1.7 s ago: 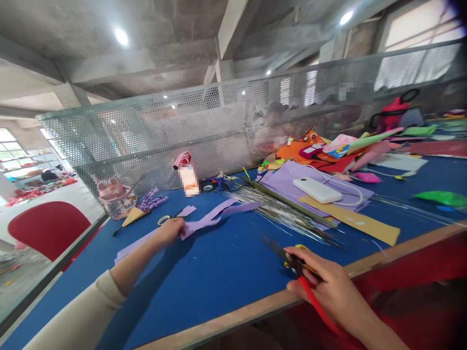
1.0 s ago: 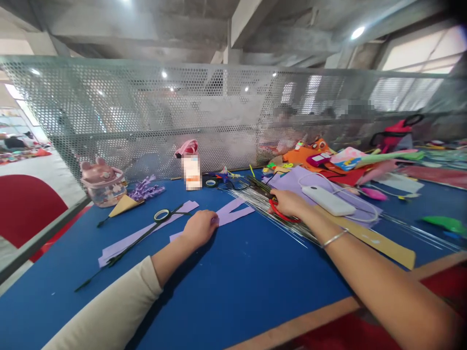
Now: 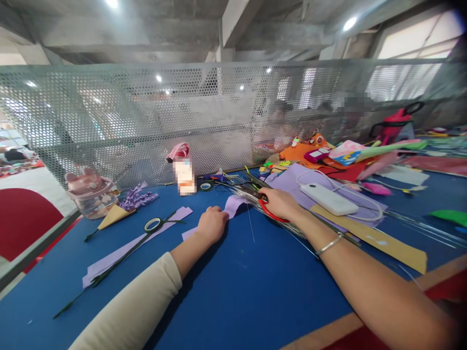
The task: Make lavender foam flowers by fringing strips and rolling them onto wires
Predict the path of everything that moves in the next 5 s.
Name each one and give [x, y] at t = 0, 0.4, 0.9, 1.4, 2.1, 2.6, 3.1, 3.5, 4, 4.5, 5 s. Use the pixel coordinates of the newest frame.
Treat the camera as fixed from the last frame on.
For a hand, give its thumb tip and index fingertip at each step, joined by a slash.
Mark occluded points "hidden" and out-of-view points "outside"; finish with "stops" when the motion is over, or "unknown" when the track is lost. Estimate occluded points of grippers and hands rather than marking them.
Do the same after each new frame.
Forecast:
red-handled scissors: [260, 197] [262, 197] [270, 198] [262, 195] [250, 212] [247, 212] [248, 206] [246, 210] [246, 211] [246, 207] [212, 193]
lavender foam strip: [219, 216] [215, 220] [210, 226] [197, 235] stops
lavender foam strip: [136, 244] [136, 244] [136, 244] [136, 244] [147, 232] [141, 224] [80, 223] [141, 224] [142, 217] [138, 216] [145, 263]
bunch of thin silver wires: [274, 214] [271, 213] [271, 219] [280, 233] stops
left hand: [225, 216]/[227, 220] [227, 223]/[232, 215] [232, 224]/[229, 224] [187, 225]/[187, 216] [160, 233]/[161, 231] [146, 220]/[149, 221] [121, 201]/[117, 206] [149, 223]/[147, 225] [143, 220]/[141, 221] [151, 214]/[143, 218] [172, 208]/[188, 234]
right hand: [262, 199]/[259, 194] [263, 199]/[258, 193] [267, 203]/[267, 197] [254, 200]/[259, 189] [242, 222]/[243, 207] [242, 222]/[241, 209] [239, 215]/[243, 201] [240, 221]/[240, 206] [241, 223]/[239, 208] [240, 218]/[240, 203] [194, 201]/[201, 196]

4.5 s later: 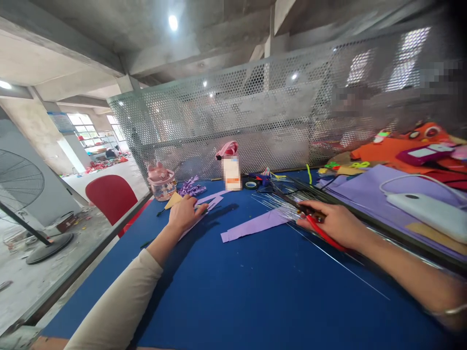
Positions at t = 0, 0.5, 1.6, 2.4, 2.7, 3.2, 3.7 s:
red-handled scissors: [305, 211] [273, 188] [260, 209] [276, 206] [272, 207] [268, 210] [259, 212]
lavender foam strip: [200, 202] [228, 225] [207, 235] [209, 217] [211, 219] [212, 220] [200, 221]
left hand: [206, 204]/[198, 206] [230, 199]/[245, 223] [214, 206]/[220, 211] [209, 210]/[213, 212] [217, 220]/[229, 214] [220, 216]/[223, 223] [221, 218]/[228, 227]
right hand: [296, 221]/[296, 206] [255, 193]/[259, 191] [248, 218]/[251, 211] [252, 214]/[261, 199] [248, 216]/[259, 202] [247, 221]/[254, 207] [248, 218]/[246, 208]

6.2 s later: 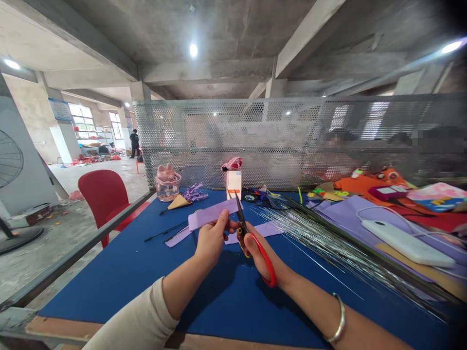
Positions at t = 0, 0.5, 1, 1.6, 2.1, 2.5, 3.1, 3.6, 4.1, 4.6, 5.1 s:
red-handled scissors: [244, 230] [244, 231] [248, 222] [247, 221] [248, 222] stops
lavender foam strip: [207, 215] [207, 215] [208, 210] [200, 217] [198, 217] [194, 218] [195, 220] [198, 219] [198, 218] stops
left hand: [228, 208]/[236, 225] [229, 209]/[234, 225] [219, 204]/[223, 216] [223, 204]/[228, 222] [222, 204]/[228, 222] [222, 206]/[227, 214] stops
right hand: [246, 234]/[230, 229] [243, 231]/[232, 233] [248, 224]/[242, 231] [252, 226]/[237, 226] [250, 224]/[240, 228] [251, 225]/[238, 226] [249, 225]/[238, 228] [246, 225]/[241, 231] [247, 235]/[236, 229] [246, 228]/[237, 232] [245, 230]/[238, 232]

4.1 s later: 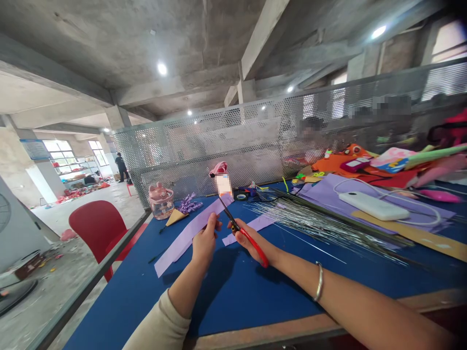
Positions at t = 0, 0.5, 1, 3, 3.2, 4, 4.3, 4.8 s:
lavender foam strip: [194, 228] [197, 227] [196, 227] [202, 215] [202, 216] [198, 228] stops
right hand: [236, 233]/[229, 230] [236, 227]/[231, 233] [234, 229]/[231, 232] [236, 226]/[232, 227] [235, 229]/[231, 227] [235, 224]/[233, 229] [236, 223]/[233, 229] [238, 229]/[231, 229]

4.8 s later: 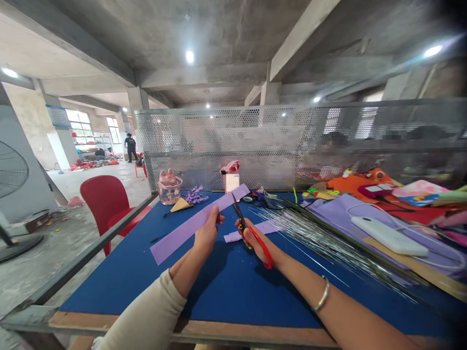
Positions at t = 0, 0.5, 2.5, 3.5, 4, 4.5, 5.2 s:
lavender foam strip: [201, 219] [205, 220] [208, 221] [207, 219] [210, 220] [212, 213] [212, 210]
left hand: [215, 205]/[224, 218] [220, 207]/[228, 222] [224, 208]/[230, 223] [224, 208]/[228, 220] [229, 211]/[232, 223] [224, 209]/[229, 221] [220, 207]/[225, 218]

